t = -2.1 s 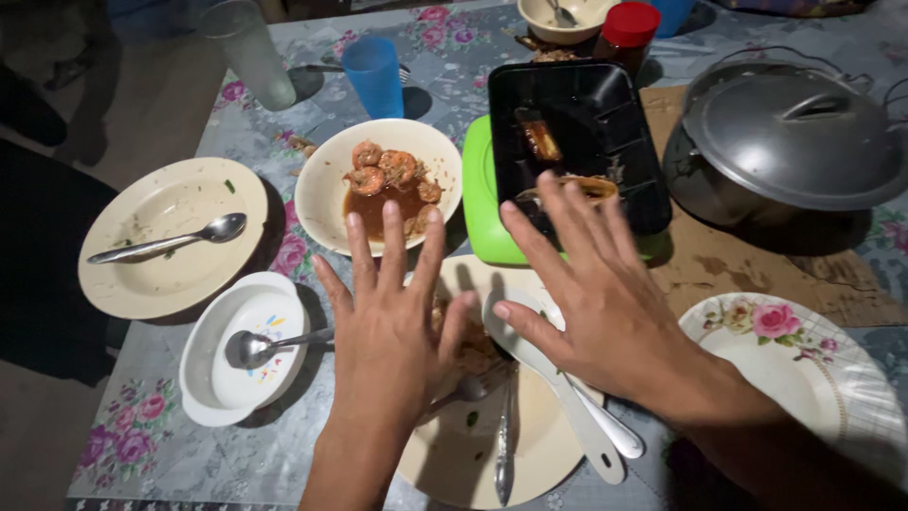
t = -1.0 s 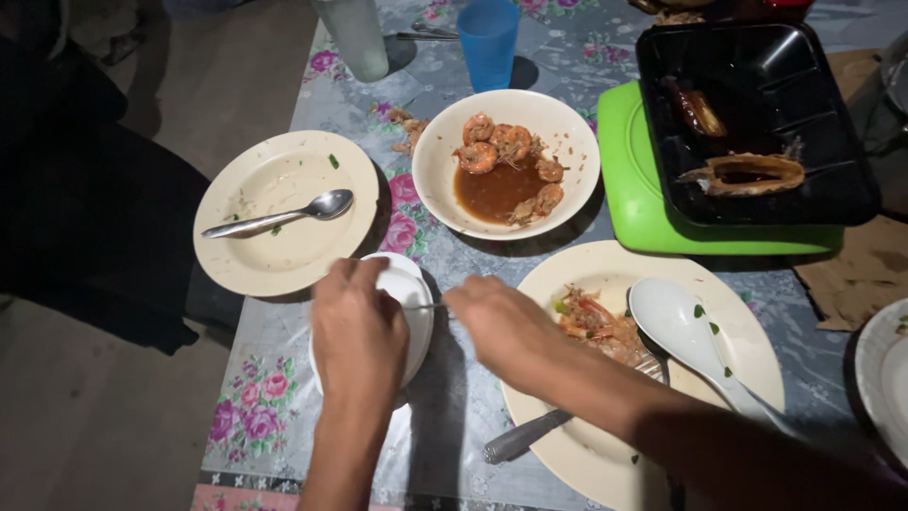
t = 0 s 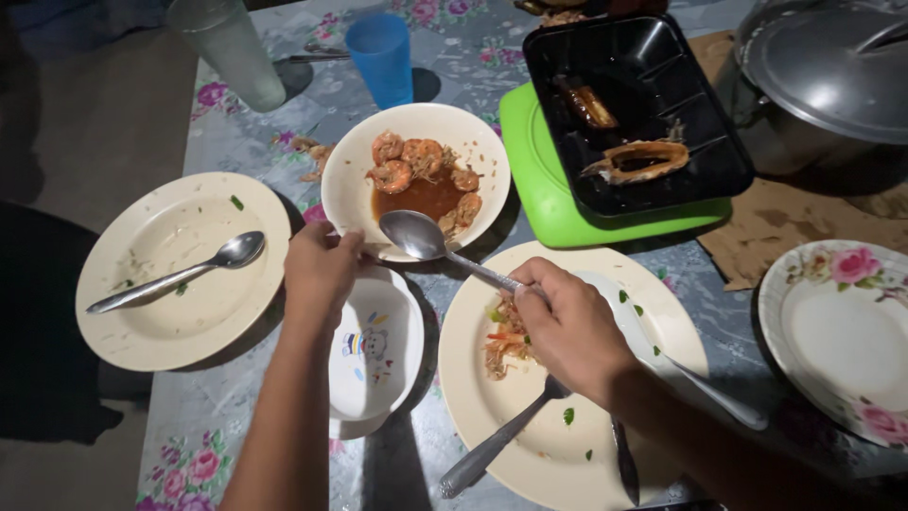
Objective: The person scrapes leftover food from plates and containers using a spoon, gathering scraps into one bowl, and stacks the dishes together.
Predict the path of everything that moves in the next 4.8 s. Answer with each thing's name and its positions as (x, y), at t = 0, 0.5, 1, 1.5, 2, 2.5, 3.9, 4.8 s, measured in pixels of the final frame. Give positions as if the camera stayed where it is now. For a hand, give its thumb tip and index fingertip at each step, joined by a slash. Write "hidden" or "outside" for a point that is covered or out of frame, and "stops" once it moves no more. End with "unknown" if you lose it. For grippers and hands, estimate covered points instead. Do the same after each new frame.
metal spoon: (457, 258) (453, 231) (424, 169) (385, 211) (369, 247) (412, 229) (427, 284) (381, 276)
large cream bowl: (416, 180) (409, 179) (368, 217) (356, 265) (362, 267) (363, 258) (316, 231) (320, 227)
leftover shrimp: (421, 170) (415, 167) (382, 187) (368, 265) (382, 298) (384, 295) (352, 301) (367, 343)
left hand: (354, 234)/(348, 236) (353, 239)/(342, 222) (276, 293)/(269, 262) (263, 342)/(250, 299) (274, 342)/(258, 295) (274, 329)/(259, 287) (240, 326)/(204, 289) (248, 329)/(208, 296)
right hand: (525, 292)/(514, 294) (526, 265)/(522, 273) (508, 200)/(490, 173) (459, 231)/(451, 218) (465, 249)/(429, 233) (481, 256)/(466, 221) (519, 339)/(477, 288) (483, 301)/(433, 264)

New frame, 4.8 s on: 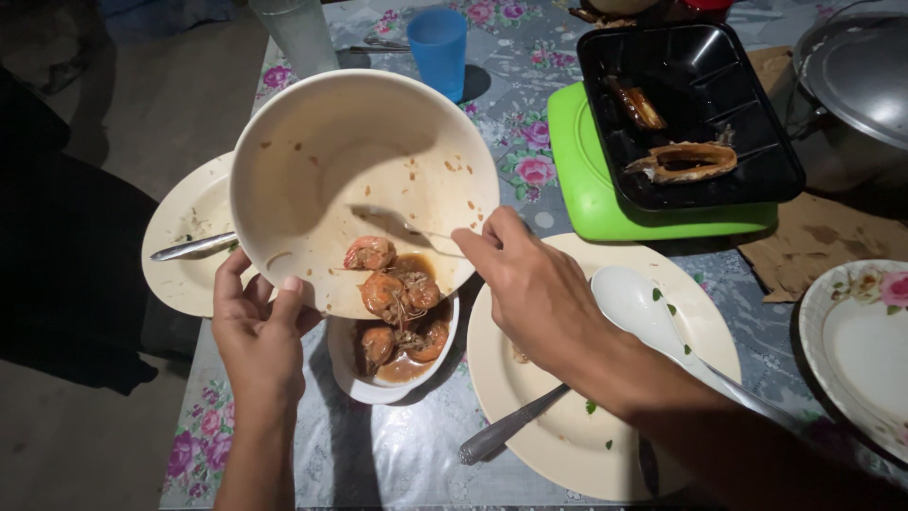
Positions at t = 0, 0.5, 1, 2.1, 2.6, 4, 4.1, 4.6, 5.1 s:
metal spoon: (417, 231) (449, 249) (441, 271) (456, 276) (482, 272) (665, 303) (665, 310) (652, 312) (641, 312)
small white oval dish: (393, 341) (393, 341) (393, 341) (393, 341) (393, 341) (429, 330) (432, 330) (430, 329) (418, 321)
large cream bowl: (365, 193) (340, 173) (337, 174) (404, 174) (438, 179) stops
leftover shrimp: (396, 305) (400, 341) (405, 346) (405, 346) (405, 346) (442, 340) (447, 337) (451, 345) hidden
left hand: (292, 278)/(261, 245) (279, 274)/(241, 239) (275, 277)/(236, 241) (344, 233)/(329, 212) (367, 225)/(373, 224) (384, 316)/(357, 298) (397, 318)/(369, 298) (408, 294)/(383, 278) (507, 235)/(499, 225)
right hand: (508, 274)/(464, 234) (539, 295)/(502, 253) (526, 319)/(489, 277) (548, 315)/(515, 285) (563, 297)/(537, 283) (729, 326)/(709, 313) (724, 328)/(707, 316) (719, 336)/(702, 311) (729, 345)/(710, 311)

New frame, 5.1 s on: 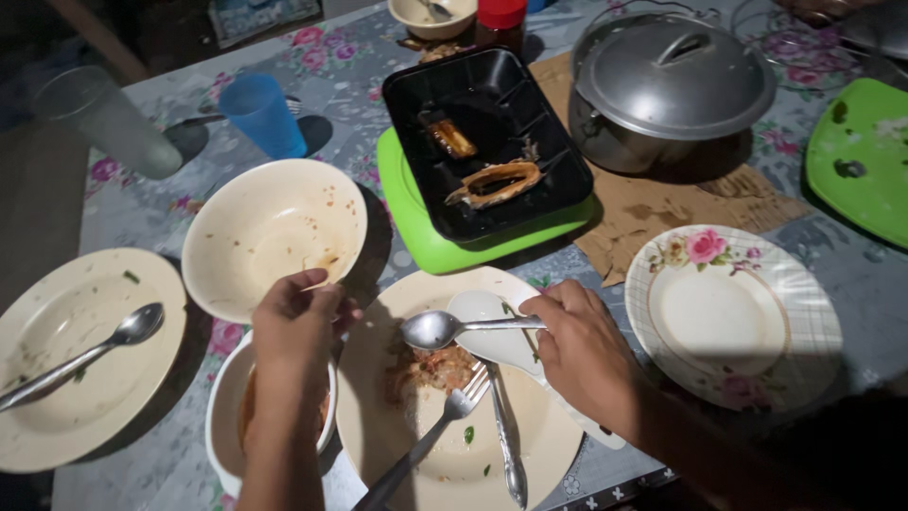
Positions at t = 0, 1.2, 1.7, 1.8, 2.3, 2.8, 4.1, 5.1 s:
metal spoon: (471, 326) (706, 273) (743, 240) (757, 226) (733, 211) (754, 225) (727, 247) (788, 176)
black plastic tray: (485, 143) (483, 140) (482, 156) (499, 158) (621, 186) (637, 173) (654, 156) (670, 157)
long pale fish piece: (497, 185) (500, 182) (516, 188) (536, 196) (661, 251) (686, 253) (712, 271) (786, 326)
short dark fish piece: (451, 138) (454, 136) (452, 152) (468, 150) (579, 180) (603, 172) (627, 168) (642, 180)
left hand: (331, 286)/(327, 277) (451, 213)/(428, 241) (473, 247)/(465, 235) (490, 263)/(478, 246) (601, 317)/(585, 289) (631, 311)/(610, 285) (634, 292)/(619, 268) (640, 291)/(623, 270)
right hand: (547, 337)/(527, 309) (805, 289)/(793, 294) (810, 258)/(817, 268) (825, 247)/(831, 258) (806, 216)/(840, 206) (806, 224)/(809, 214) (795, 251)/(777, 244) (864, 205)/(857, 192)

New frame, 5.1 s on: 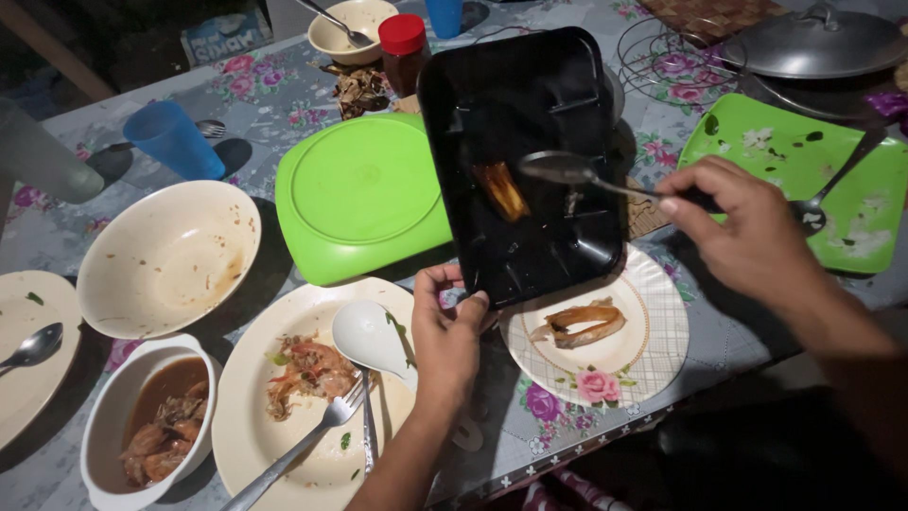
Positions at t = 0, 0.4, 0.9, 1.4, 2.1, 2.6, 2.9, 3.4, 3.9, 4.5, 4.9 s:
metal spoon: (607, 183) (572, 216) (590, 216) (617, 262) (630, 280) (621, 253) (602, 270) (608, 275) (608, 277) (598, 279) (596, 271)
black plastic tray: (522, 168) (540, 171) (546, 169) (542, 156) (511, 139) (407, 134) (350, 163) (349, 157) (347, 149) (344, 143) (329, 130)
long pale fish piece: (582, 324) (582, 324) (582, 324) (582, 324) (582, 324) (582, 324) (582, 324) (582, 324) (582, 324) (551, 327) (537, 330)
short dark fish piece: (502, 190) (517, 202) (537, 232) (549, 287) (553, 304) (553, 304) (553, 304) (553, 304) (553, 304) (535, 303) (525, 308)
rose-patterned plate: (594, 324) (594, 324) (594, 324) (594, 324) (594, 324) (594, 324) (594, 324) (594, 324) (597, 320) (579, 329) (576, 335)
left hand: (482, 294)/(466, 275) (493, 295)/(479, 273) (497, 290)/(483, 268) (495, 283)/(481, 263) (476, 273)/(455, 254) (413, 263)/(387, 250) (336, 243)/(320, 235) (342, 244)/(326, 241) (309, 227)/(306, 230) (308, 222)/(302, 225) (286, 199)/(279, 203)
right hand: (667, 209)/(663, 197) (631, 234)/(627, 223) (644, 229)/(638, 221) (673, 258)/(666, 245) (677, 277)/(670, 268) (667, 269)/(661, 260) (651, 281)/(642, 271) (652, 288)/(655, 280) (649, 300)/(670, 270) (652, 314)/(657, 294) (650, 307)/(661, 295)

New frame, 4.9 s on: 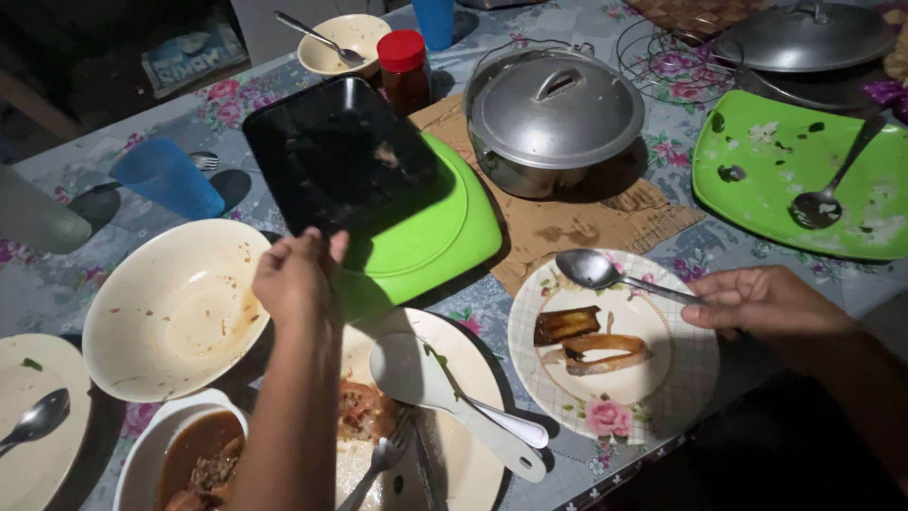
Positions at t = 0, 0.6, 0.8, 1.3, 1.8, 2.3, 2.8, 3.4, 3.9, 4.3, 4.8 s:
metal spoon: (627, 280) (564, 257) (530, 248) (463, 265) (409, 307) (379, 297) (315, 314) (303, 268) (411, 168) (417, 133) (417, 119)
small white oval dish: (184, 461) (184, 461) (184, 461) (184, 461) (184, 461) (175, 489) outside (181, 463) hidden hidden hidden
leftover shrimp: (206, 480) (206, 480) (206, 480) (206, 480) (206, 480) (192, 500) outside hidden hidden hidden hidden
black plastic tray: (345, 159) (301, 129) (280, 137) stops
long pale fish piece: (603, 353) (518, 340) (482, 336) (425, 379) (378, 404) (353, 387) (295, 415) (287, 373) (370, 237) (373, 205) (360, 196)
short dark fish piece: (566, 325) (490, 304) (456, 300) (401, 341) (349, 371) (323, 355) (262, 383) (246, 341) (346, 209) (349, 183) (338, 176)
rose-patterned plate: (613, 345) (533, 334) (499, 327) (443, 359) (390, 384) (368, 366) (309, 391) (301, 353) (384, 224) (383, 194) (369, 184)
left hand: (310, 235)/(303, 240) (274, 174)/(279, 180) (283, 198)/(288, 199) (337, 371)/(357, 346) (276, 423)/(288, 395) outside outside (152, 459)/(159, 429) (294, 264)/(299, 246) (300, 225)/(311, 215) (290, 219)/(295, 232)
right hand: (691, 312)/(695, 298) (635, 306)/(629, 288) (598, 297)/(598, 278) (526, 297)/(530, 276) (472, 312)/(473, 303) (446, 309)/(446, 297) (386, 319)/(389, 306) (387, 277)/(388, 266) (474, 188)/(471, 190) (466, 158)/(467, 162) (464, 142)/(466, 142)

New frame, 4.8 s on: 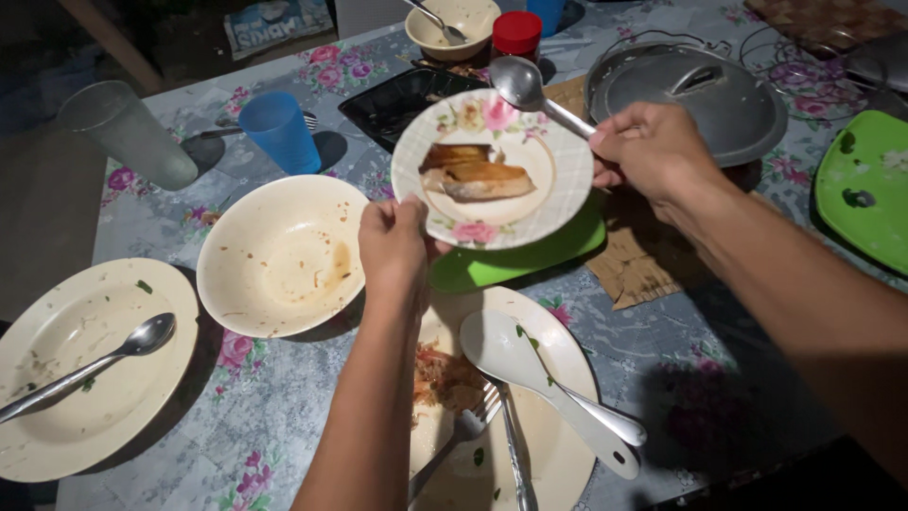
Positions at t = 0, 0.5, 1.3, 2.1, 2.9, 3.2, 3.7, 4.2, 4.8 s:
metal spoon: (550, 108) (604, 134) (552, 368) (507, 415) stops
green square plate with rice scraps: (865, 187) (865, 187) (865, 187) (865, 187) (865, 187) (865, 187) (865, 187) (865, 187) outside
metal fork: (457, 437) (457, 437) (453, 419) (454, 443) (425, 465) (425, 465) (425, 465) hidden hidden
left hand: (414, 194)/(414, 207) (428, 193)/(429, 205) (449, 458)/(421, 447) (412, 465)/(409, 462) (175, 406)/(179, 401) (205, 391)/(198, 383) (294, 327)/(249, 327) (595, 331)/(568, 309) (671, 329)/(656, 311)
right hand: (597, 138)/(596, 137) (657, 178)/(654, 183) (609, 404)/(604, 393) (575, 426)/(590, 399) (545, 451)/(545, 445) (554, 467)/(550, 461) (726, 437)/(703, 427) outside outside

